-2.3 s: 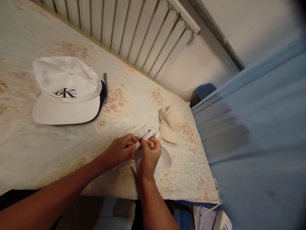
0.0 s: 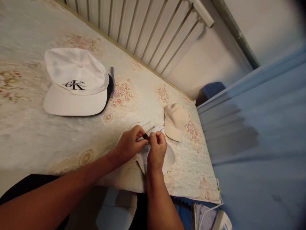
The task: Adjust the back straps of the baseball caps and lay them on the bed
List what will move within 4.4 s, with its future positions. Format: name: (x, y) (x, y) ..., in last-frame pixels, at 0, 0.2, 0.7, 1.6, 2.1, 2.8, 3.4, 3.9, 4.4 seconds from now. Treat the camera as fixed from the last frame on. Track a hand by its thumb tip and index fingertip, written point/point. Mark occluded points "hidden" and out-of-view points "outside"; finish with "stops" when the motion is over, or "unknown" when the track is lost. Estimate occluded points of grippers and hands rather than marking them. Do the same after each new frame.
left hand: (147, 140)/(143, 138) (147, 139)/(144, 136) (129, 127)/(130, 126) (130, 141)/(130, 124) (130, 140)/(131, 123) (139, 134)/(141, 132) (144, 136)/(143, 139) (146, 134)/(143, 139) (146, 135)/(143, 139)
right hand: (153, 133)/(152, 138) (151, 134)/(153, 132) (154, 133)/(157, 130) (154, 131)/(159, 130) (157, 131)/(159, 133) (154, 132)/(156, 132) stops

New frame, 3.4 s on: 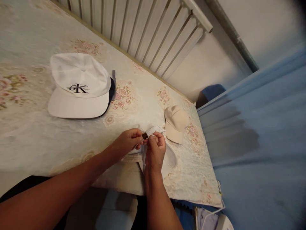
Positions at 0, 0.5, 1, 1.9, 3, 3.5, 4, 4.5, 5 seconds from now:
right hand: (151, 136)/(154, 134) (152, 135)/(155, 134) (152, 136)/(156, 134) (153, 136)/(156, 134) (147, 143)/(148, 137) (152, 140)/(149, 137) (151, 137)/(153, 139) (147, 139)/(150, 138) (147, 140)/(150, 138)

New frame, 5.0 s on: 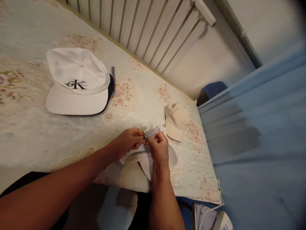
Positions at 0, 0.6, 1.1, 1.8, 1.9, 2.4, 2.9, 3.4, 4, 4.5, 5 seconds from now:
white cap with brass buckle: (145, 151) (146, 152) (146, 152) (146, 151) (145, 151) (148, 154) (153, 170) (163, 200) outside outside hidden
left hand: (146, 139)/(144, 140) (144, 138)/(143, 139) (146, 138)/(144, 139) (147, 136)/(142, 138) (147, 136)/(142, 138) (147, 144)/(145, 148) (143, 176)/(148, 166) (154, 227)/(156, 209) (146, 197)/(153, 169) outside/(144, 176) outside/(187, 229)
right hand: (146, 137)/(150, 135) (148, 137)/(150, 137) (149, 136)/(150, 138) (149, 137)/(149, 130) (147, 136)/(149, 129) (151, 138)/(153, 132) (160, 161)/(161, 149) (178, 201)/(179, 176) (175, 229)/(183, 174) outside/(168, 214) unknown

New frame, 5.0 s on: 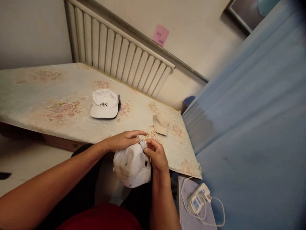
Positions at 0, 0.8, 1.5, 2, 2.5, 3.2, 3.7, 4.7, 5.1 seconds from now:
white cap with brass buckle: (132, 164) (131, 165) (130, 169) (130, 176) (133, 177) (127, 174) (127, 173) (129, 170) (128, 171)
left hand: (141, 140)/(147, 135) (140, 147)/(135, 148) (141, 153)/(136, 152) (139, 154)/(137, 155) (136, 163)/(138, 166) (133, 157)/(135, 159) (135, 154)/(137, 155) (138, 153)/(137, 153) (138, 152)/(137, 153)
right hand: (143, 149)/(143, 144) (144, 149)/(144, 148) (142, 154)/(142, 149) (141, 156)/(141, 153) (140, 158)/(138, 160) (139, 157)/(137, 158) (138, 154)/(136, 155) (138, 155)/(138, 149) (140, 154)/(138, 152)

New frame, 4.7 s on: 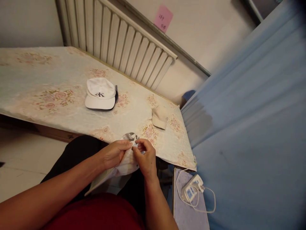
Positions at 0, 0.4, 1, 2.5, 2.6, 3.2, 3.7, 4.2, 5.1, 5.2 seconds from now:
white cap with brass buckle: (125, 162) (125, 163) (124, 164) (128, 160) (128, 162) (130, 168) (132, 166) (129, 170) (137, 166) (138, 165)
left hand: (135, 146)/(134, 146) (135, 145)/(134, 146) (134, 145)/(133, 145) (134, 145)/(132, 148) (134, 145)/(131, 149) (135, 150)/(133, 157) (135, 155)/(132, 154) (134, 156)/(133, 157) (142, 150)/(141, 152) (143, 149)/(142, 151)
right hand: (135, 148)/(135, 142) (138, 147)/(135, 145) (136, 146)/(134, 147) (142, 145)/(141, 136) (143, 145)/(142, 134) (144, 148)/(136, 145) (145, 145)/(139, 143) (144, 147)/(140, 146) (156, 150)/(153, 144) (157, 149)/(153, 145)

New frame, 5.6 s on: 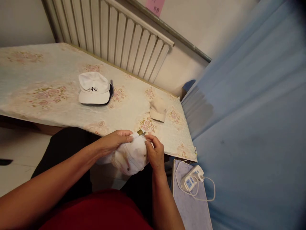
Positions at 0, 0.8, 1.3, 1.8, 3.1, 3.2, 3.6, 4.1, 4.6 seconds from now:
white cap with brass buckle: (130, 155) (125, 161) (126, 159) (125, 161) stops
left hand: (135, 138)/(135, 140) (134, 146)/(132, 148) (128, 150)/(126, 150) (125, 149)/(123, 151) unknown
right hand: (147, 142)/(145, 137) (136, 143)/(140, 132) (135, 142)/(138, 133) (135, 143)/(137, 132) (138, 143)/(141, 136) stops

